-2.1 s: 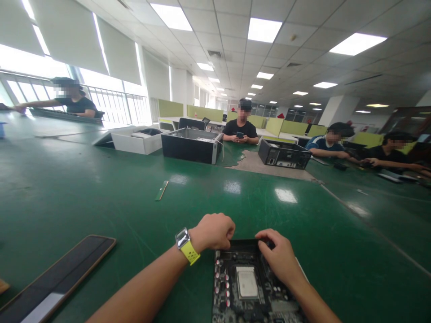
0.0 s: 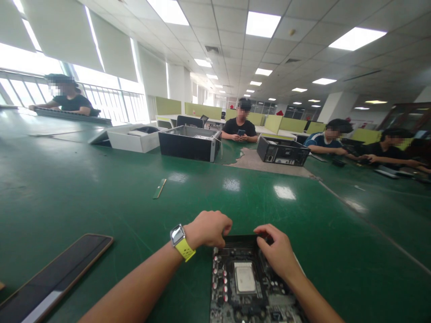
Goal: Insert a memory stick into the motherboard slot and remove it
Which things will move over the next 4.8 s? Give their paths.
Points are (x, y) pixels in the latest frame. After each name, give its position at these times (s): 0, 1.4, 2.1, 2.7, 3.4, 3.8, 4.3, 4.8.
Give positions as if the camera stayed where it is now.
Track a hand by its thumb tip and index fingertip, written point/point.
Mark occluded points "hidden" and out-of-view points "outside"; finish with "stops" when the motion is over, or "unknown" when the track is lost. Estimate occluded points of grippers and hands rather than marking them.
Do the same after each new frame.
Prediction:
black motherboard: (254, 283) (254, 283) (254, 283) (254, 283) (254, 283) (254, 283) (259, 279) (253, 273)
green memory stick: (160, 188) (160, 188) (160, 188) (161, 188) (175, 187) (258, 209) hidden hidden
left hand: (221, 245)/(224, 237) (218, 238)/(219, 237) (222, 214)/(217, 214) (167, 195)/(160, 192) (168, 193)/(168, 191) (239, 207)/(242, 208) outside/(291, 305) (273, 310)/(282, 297)
right hand: (262, 238)/(255, 234) (262, 238)/(255, 235) (260, 238)/(255, 232) (258, 236)/(256, 230) (258, 234)/(256, 229) (267, 227)/(277, 208) (291, 217)/(293, 230) (295, 218)/(298, 233)

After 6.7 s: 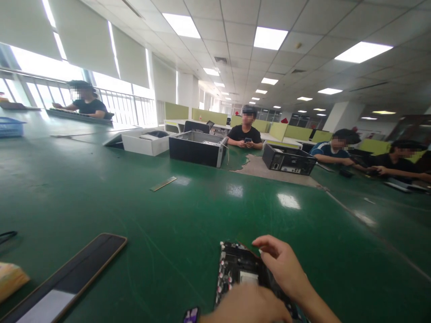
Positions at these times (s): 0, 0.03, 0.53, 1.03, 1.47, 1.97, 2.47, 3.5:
black motherboard: hidden hidden (258, 292) (258, 292) (258, 292) (258, 292) (258, 292) (245, 267)
green memory stick: (242, 253) (242, 253) (245, 241) (245, 248) (246, 250) (245, 249) (245, 250) (229, 236)
right hand: (262, 254)/(254, 247) (262, 253)/(254, 249) (265, 250)/(258, 247) (270, 253)/(263, 248) (271, 254)/(263, 251) (271, 254)/(263, 251) (271, 244)/(262, 244) (312, 236)/(304, 238)

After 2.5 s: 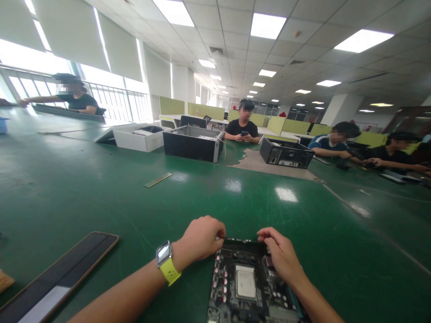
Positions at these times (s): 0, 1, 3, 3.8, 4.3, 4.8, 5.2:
black motherboard: (253, 285) (241, 261) (161, 203) (161, 203) (162, 203) (195, 224) (252, 270)
green memory stick: (241, 244) (224, 231) hidden hidden hidden hidden hidden
green memory stick: (158, 180) (158, 180) hidden (174, 177) (165, 179) stops
left hand: (220, 240)/(222, 242) (255, 296)/(276, 289) unknown
right hand: (267, 238)/(258, 238) (308, 229)/(301, 230) (304, 226)/(296, 230) (304, 227)/(295, 229) (303, 227)/(295, 229) (299, 225)/(291, 227) (270, 242)/(261, 234)

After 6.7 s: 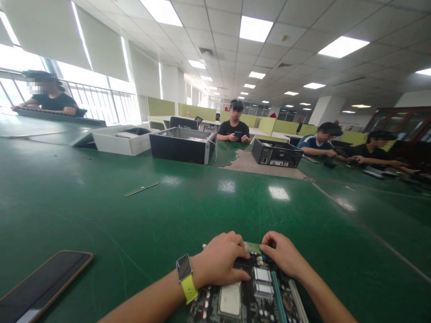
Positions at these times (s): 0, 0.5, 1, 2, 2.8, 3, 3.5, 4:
green memory stick: (248, 247) (251, 225) (233, 244) stops
left hand: (250, 284)/(250, 262) (247, 269)/(239, 239) (206, 264)/(216, 245) (208, 235)/(213, 238) (207, 236)/(214, 238) (207, 237)/(214, 239) (209, 244)/(204, 237) (204, 245)/(204, 245)
right hand: (263, 246)/(264, 248) (268, 229)/(266, 233) (256, 240)/(252, 245) (253, 243)/(246, 242) (257, 242)/(248, 236) (257, 242)/(248, 237) (256, 244)/(248, 241) (255, 244)/(247, 243)

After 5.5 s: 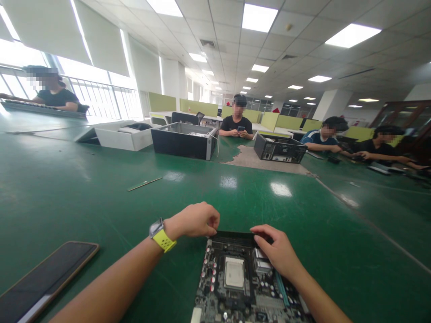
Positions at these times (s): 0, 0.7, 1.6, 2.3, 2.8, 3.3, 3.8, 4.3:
black motherboard: (248, 280) (248, 280) (248, 280) (248, 280) (249, 272) (242, 265) (180, 199) (177, 202)
left hand: (213, 233)/(213, 232) (212, 233)/(212, 233) (211, 231)/(212, 232) (211, 231)/(212, 233) (273, 318)/(276, 296) (265, 304)/(270, 293) (194, 211)/(197, 203) (172, 191)/(166, 188)
right hand: (258, 237)/(251, 234) (257, 237)/(251, 232) (258, 237)/(251, 233) (258, 238)/(250, 233) (286, 217)/(289, 234) (278, 221)/(282, 239) (277, 223)/(279, 239) (276, 221)/(278, 238)

